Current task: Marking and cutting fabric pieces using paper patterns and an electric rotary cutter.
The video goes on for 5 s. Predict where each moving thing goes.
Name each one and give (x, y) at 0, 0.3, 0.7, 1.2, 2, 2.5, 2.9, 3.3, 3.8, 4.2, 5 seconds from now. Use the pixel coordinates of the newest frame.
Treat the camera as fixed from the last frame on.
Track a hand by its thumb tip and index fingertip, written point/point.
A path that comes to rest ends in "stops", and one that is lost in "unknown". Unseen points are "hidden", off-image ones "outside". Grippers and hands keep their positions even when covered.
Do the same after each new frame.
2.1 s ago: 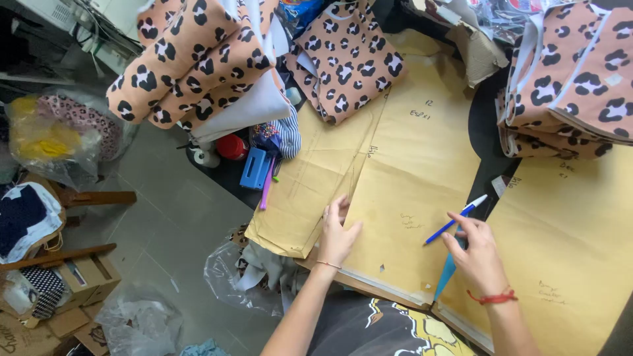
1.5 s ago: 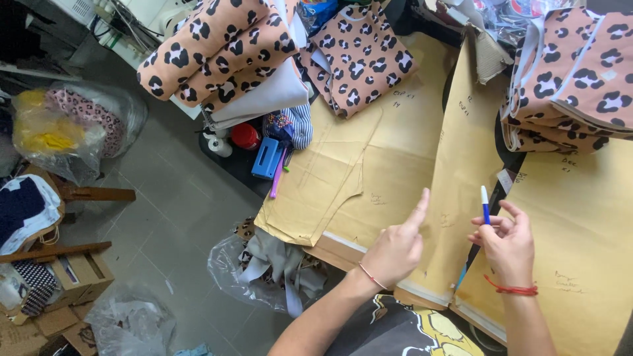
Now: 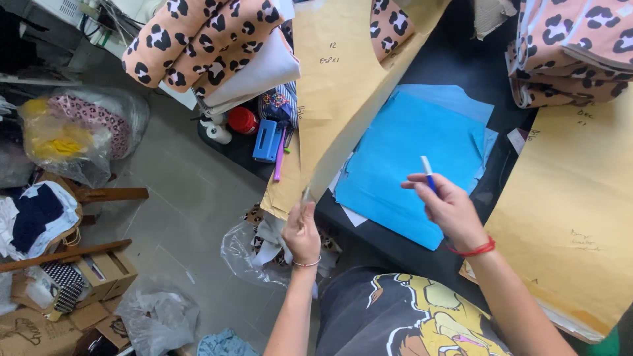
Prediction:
blue and white pen: (429, 178) (471, 196) (493, 171) (543, 233) hidden hidden hidden hidden hidden hidden hidden
tan paper pattern marked 12: (331, 94) (351, 124) (374, 114) (374, 114) hidden hidden hidden hidden hidden hidden hidden
tan paper pattern with brown hem: (368, 111) (427, 115) (427, 115) (427, 115) hidden hidden hidden hidden hidden hidden hidden
left hand: (312, 205)/(310, 203) (372, 244)/(384, 218) (442, 239)/(448, 243) (536, 324)/(516, 325) outside outside outside outside outside outside outside
right hand: (418, 185)/(409, 178) (464, 184)/(455, 179) (462, 215)/(462, 191) outside outside outside outside outside outside outside outside

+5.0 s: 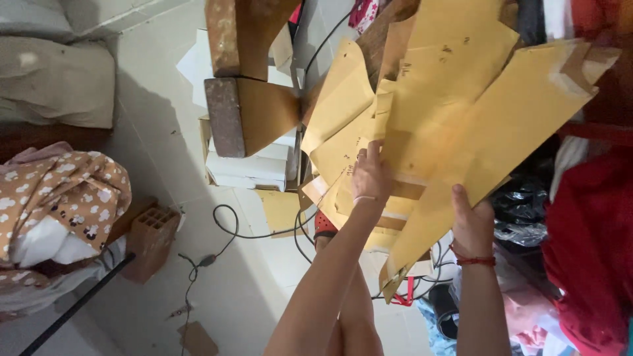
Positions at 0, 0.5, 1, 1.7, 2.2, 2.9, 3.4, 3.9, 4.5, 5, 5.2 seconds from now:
bunch of tan paper patterns: (485, 143) (471, 130) (428, 138) (484, 138) (496, 138) (484, 135) (479, 135) (483, 145) (475, 152) (468, 151) (467, 154)
left hand: (384, 167)/(381, 145) (412, 209)/(409, 179) (383, 184)/(385, 174) (368, 174)/(343, 155) (424, 230)/(434, 214) (431, 224)/(431, 216) (370, 182)/(359, 166) (363, 164)/(345, 148) (349, 183)/(340, 168) (389, 226)/(403, 213) (393, 235)/(406, 220)
right hand: (453, 181)/(455, 184) (418, 176)/(421, 171) (419, 185)/(434, 162) (437, 188)/(446, 180) (430, 188)/(454, 175) (433, 183)/(451, 175) (433, 187)/(442, 181) (426, 190)/(433, 183) (429, 193)/(437, 181) (421, 194)/(435, 179) (439, 196)/(445, 180)

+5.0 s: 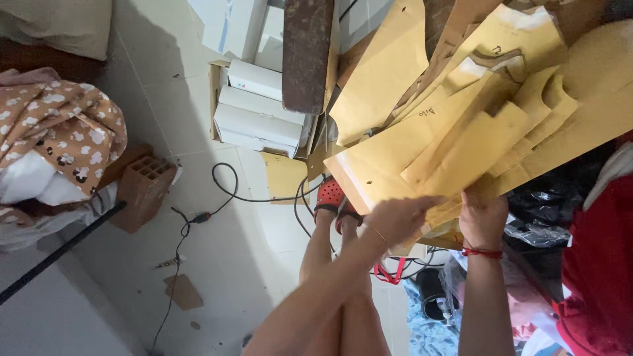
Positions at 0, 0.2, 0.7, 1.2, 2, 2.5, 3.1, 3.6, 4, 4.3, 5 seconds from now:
bunch of tan paper patterns: (514, 143) (513, 148) (519, 141) (536, 132) (527, 144) (523, 150) (508, 133) (511, 157) (512, 153) (520, 124) (532, 127)
tan paper pattern marked 6: (396, 153) (396, 153) (396, 153) (396, 153) (432, 159) (424, 131) (340, 200) (365, 163) (425, 160) (475, 131) (488, 144)
left hand: (422, 214)/(438, 202) (426, 224)/(443, 210) (433, 181)/(418, 150) (472, 220)/(478, 192) (407, 170)/(400, 150) (386, 159)/(376, 165) (295, 224)/(297, 221) (321, 202)/(324, 196) (386, 174)/(404, 155) (481, 200)/(486, 167) (414, 171)/(413, 165)
right hand: (459, 184)/(477, 170) (484, 189)/(492, 173) (463, 186)/(471, 180) (469, 179)/(493, 168) (468, 188)/(482, 174) (472, 193)/(490, 180) (461, 180)/(478, 168) (489, 202)/(492, 201) (483, 198)/(557, 174) (476, 175)/(476, 183) (481, 176)/(476, 183)

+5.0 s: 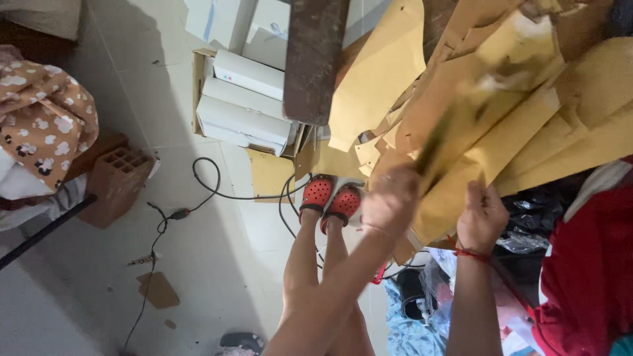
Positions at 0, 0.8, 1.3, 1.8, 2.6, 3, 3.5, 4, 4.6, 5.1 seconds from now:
bunch of tan paper patterns: (534, 143) (531, 148) (527, 146) (506, 135) hidden hidden hidden hidden hidden hidden
tan paper pattern marked 6: (490, 158) (476, 166) (468, 175) (466, 159) outside outside outside outside outside outside
left hand: (413, 181)/(411, 175) (406, 191)/(410, 176) (363, 190)/(361, 183) (359, 198)/(386, 175) outside outside outside outside outside outside
right hand: (476, 187)/(470, 194) (486, 193)/(477, 200) (484, 192)/(476, 203) (486, 159)/(474, 165) outside outside outside outside outside outside

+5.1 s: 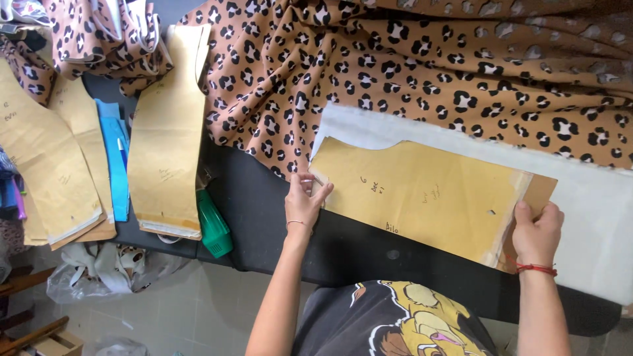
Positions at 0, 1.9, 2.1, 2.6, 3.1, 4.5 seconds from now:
tan paper pattern marked 6: (425, 201) (348, 67) stops
folded fabric, white side out: (465, 148) (471, 251) (455, 237) (453, 241) (452, 283) (451, 289)
left hand: (330, 185)/(312, 181) (297, 275)/(289, 272) (278, 295)/(292, 289) (299, 280)/(289, 278) (290, 301)/(283, 286) (278, 312)/(281, 311)
right hand: (524, 204)/(532, 217) outside outside/(595, 349) (573, 343)/(584, 340) outside outside

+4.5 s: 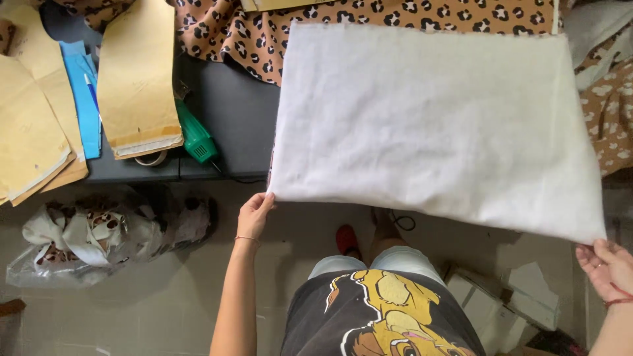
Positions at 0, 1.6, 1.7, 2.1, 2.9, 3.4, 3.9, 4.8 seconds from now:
tan paper pattern marked 6: (287, 4) (287, 4) (287, 4) (287, 4) (287, 4) outside (383, 71) (374, 58)
folded fabric, white side out: (430, 124) outside (440, 44) (438, 21) outside outside stops
left hand: (272, 195)/(275, 199) (265, 102)/(270, 98) (268, 45)/(279, 50) (293, 2)/(298, 11) (306, 41)/(283, 18) (307, 70)/(304, 49) (288, 73)/(281, 65) (206, 94)/(196, 78)

